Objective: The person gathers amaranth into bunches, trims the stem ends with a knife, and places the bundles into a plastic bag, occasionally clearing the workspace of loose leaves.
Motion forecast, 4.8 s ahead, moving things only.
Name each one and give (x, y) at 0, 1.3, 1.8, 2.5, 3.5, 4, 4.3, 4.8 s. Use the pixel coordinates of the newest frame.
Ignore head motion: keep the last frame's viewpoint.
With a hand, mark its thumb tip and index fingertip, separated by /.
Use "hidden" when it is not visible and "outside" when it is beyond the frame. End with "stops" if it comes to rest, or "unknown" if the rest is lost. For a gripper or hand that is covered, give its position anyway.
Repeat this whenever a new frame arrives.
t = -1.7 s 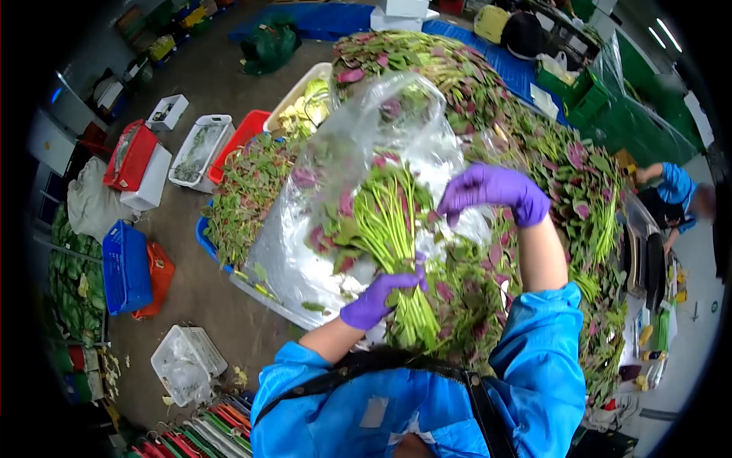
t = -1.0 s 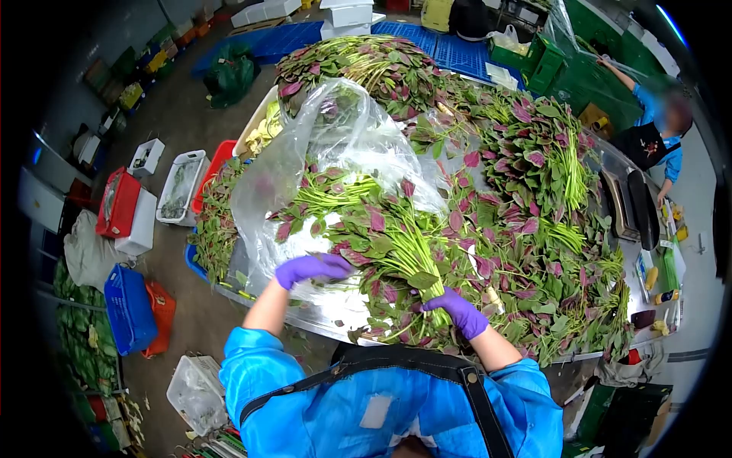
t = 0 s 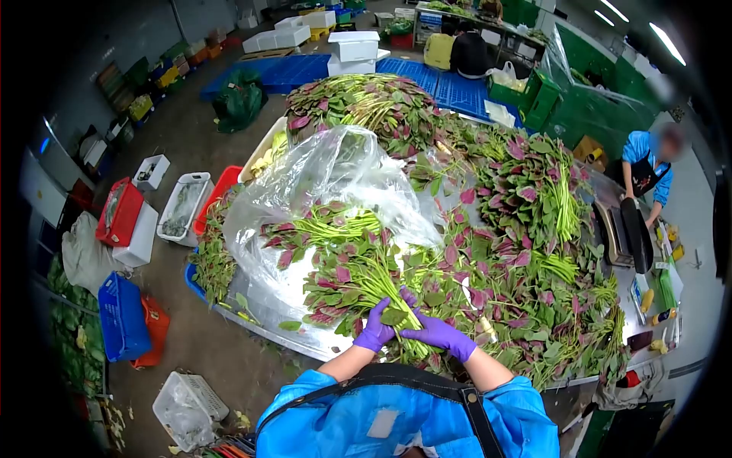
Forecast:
large amaranth bunch: (368, 292) (374, 293) (370, 307) (366, 319) (389, 299) (374, 305) (391, 301) (396, 303)
curved knife with pale handle: (483, 324) (483, 324) (483, 324) (483, 324) (444, 303) (458, 319) (470, 324) (470, 324)
left hand: (387, 299)/(404, 290) (397, 299)/(404, 296) (388, 328)/(396, 326) (400, 343)/(422, 316) (418, 295)/(411, 275) (393, 286)/(390, 271) (422, 345)/(429, 334) (421, 354)/(443, 332)
right hand: (402, 335)/(403, 318) (395, 322)/(410, 279) (397, 346)/(388, 335) (429, 330)/(424, 317) (437, 310)/(444, 298) (449, 320)/(456, 314) (412, 350)/(410, 322) (416, 358)/(411, 342)

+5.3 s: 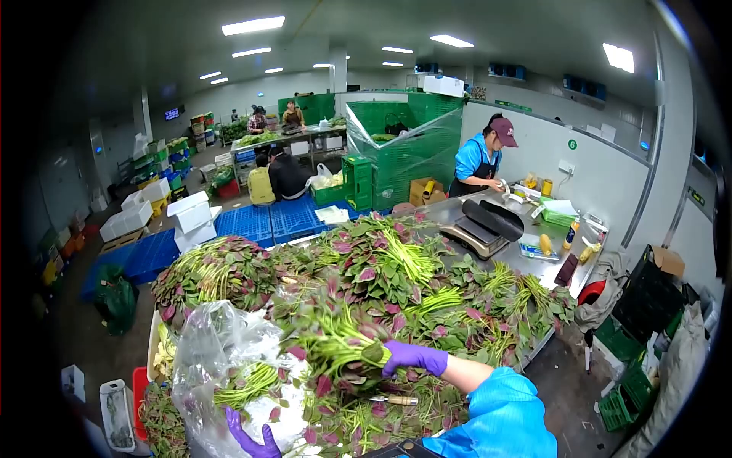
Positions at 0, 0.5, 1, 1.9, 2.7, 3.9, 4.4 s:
large amaranth bunch: (340, 346) (341, 358) (333, 452) hidden hidden (326, 433) hidden
left hand: (266, 424)/(235, 413) (277, 414)/(262, 401) (317, 430)/(328, 430) unknown
right hand: (382, 374)/(370, 362) (387, 370)/(377, 360) (392, 421)/(378, 415) (358, 443)/(350, 436) (353, 420)/(343, 407) (351, 429)/(344, 425) (356, 416)/(344, 376)

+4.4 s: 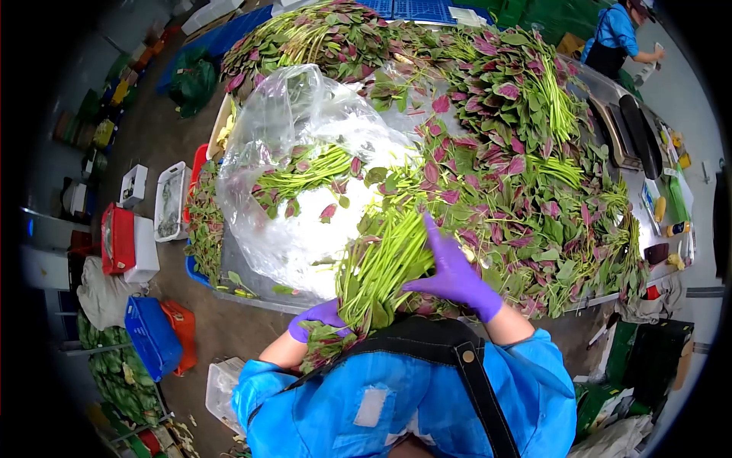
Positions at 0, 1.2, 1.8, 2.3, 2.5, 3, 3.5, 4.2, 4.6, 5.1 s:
large amaranth bunch: hidden (386, 283) (391, 292) (390, 294) (378, 320) (394, 302) (386, 301) (369, 279) (377, 289) hidden
right hand: (421, 269)/(436, 212) (469, 231)/(467, 206) (425, 252)/(414, 225) (459, 237)/(442, 208) (400, 290)/(379, 274) (483, 249)/(478, 241) (479, 257)/(468, 245) (418, 294)/(405, 286) (435, 278)/(427, 256) (402, 311)/(384, 278)

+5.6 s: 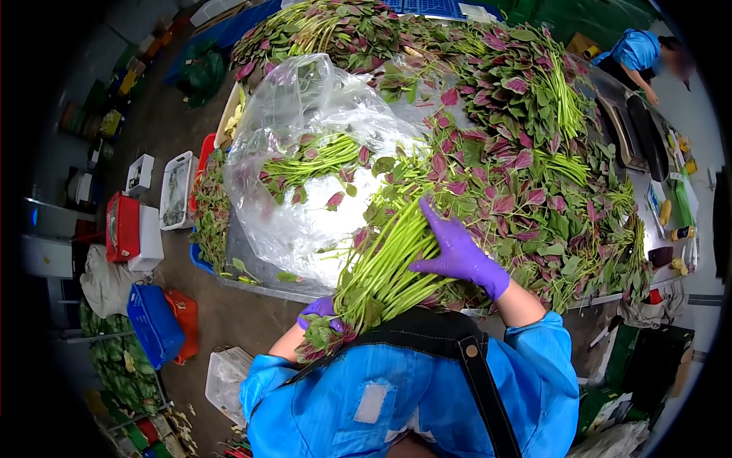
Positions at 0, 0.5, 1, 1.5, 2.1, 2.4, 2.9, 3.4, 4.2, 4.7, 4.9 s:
large amaranth bunch: hidden hidden hidden (393, 287) (374, 308) (408, 197) (414, 223) (408, 216) (387, 226) (377, 227) (376, 230)
right hand: (419, 263)/(425, 201) (395, 281)/(408, 212) (453, 217)/(478, 181) (479, 206)/(472, 181) (469, 332)/(438, 318) (464, 272)/(456, 251) (420, 280)/(413, 267) (435, 268)/(427, 257) (396, 284)/(398, 265) (387, 231)/(399, 207) (379, 221)/(382, 204)

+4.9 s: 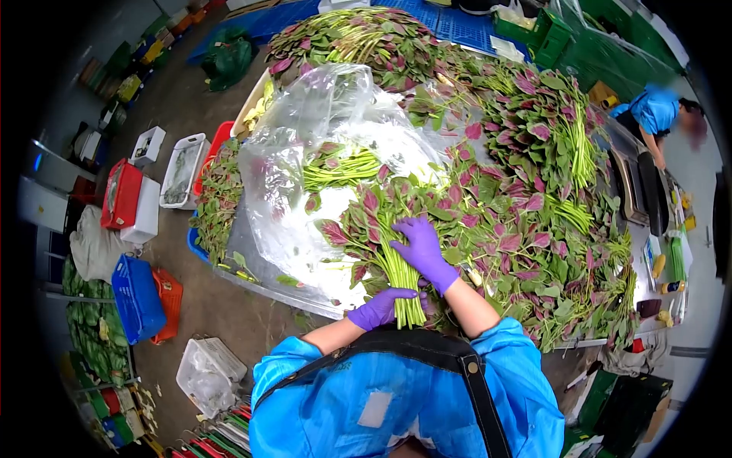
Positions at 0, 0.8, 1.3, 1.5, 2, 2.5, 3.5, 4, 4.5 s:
large amaranth bunch: (389, 250) (397, 246) (392, 247) (396, 248) (395, 247) (399, 248) (435, 226) (541, 109) (545, 131)
left hand: (414, 294)/(425, 284) (409, 298)/(425, 280) (409, 290)/(426, 277) (410, 292)/(428, 281) (410, 297)/(426, 281) (402, 294)/(424, 278) (464, 325)/(469, 314) (469, 273)/(473, 261) (454, 256)/(455, 248)
right hand: (394, 242)/(399, 226) (444, 306)/(443, 307) (406, 237)/(409, 216) (409, 239)/(410, 219) (424, 280)/(422, 274) (441, 326)/(435, 323) (467, 253)/(472, 225) (586, 119)/(582, 102) (583, 124)/(575, 94)

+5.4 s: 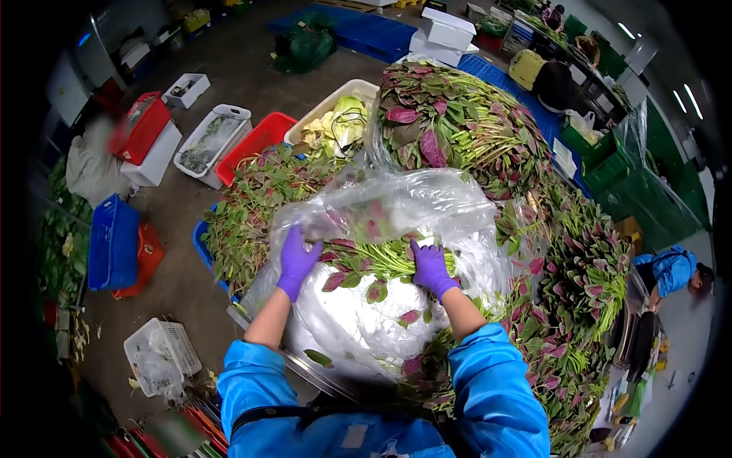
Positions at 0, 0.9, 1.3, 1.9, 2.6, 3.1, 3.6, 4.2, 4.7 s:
small amaranth bunch: (383, 259) (568, 212) (586, 274) (411, 377) (446, 365) (457, 376) (433, 378) (489, 382) (472, 419)
curved knife with pale handle: hidden hidden hidden hidden (510, 392) (487, 386) (493, 387) stops
large clear plastic bag: (377, 269) (400, 282) (392, 283) (457, 384) stops
left hand: (319, 244)/(302, 222) (389, 257)/(389, 219) (358, 236)/(357, 219) (440, 413)/(475, 394) (466, 369)/(464, 351) (466, 386)/(469, 365) (452, 410)/(463, 395) (494, 405)/(506, 353) (453, 448)/(461, 435)
right hand: (412, 275)/(415, 240) (554, 267)/(553, 258) (559, 341)/(564, 309) (432, 411)/(431, 394) (501, 409)/(508, 398) (479, 387)/(489, 380) (460, 414)/(473, 383) (504, 410)/(507, 398) (505, 399)/(505, 391)

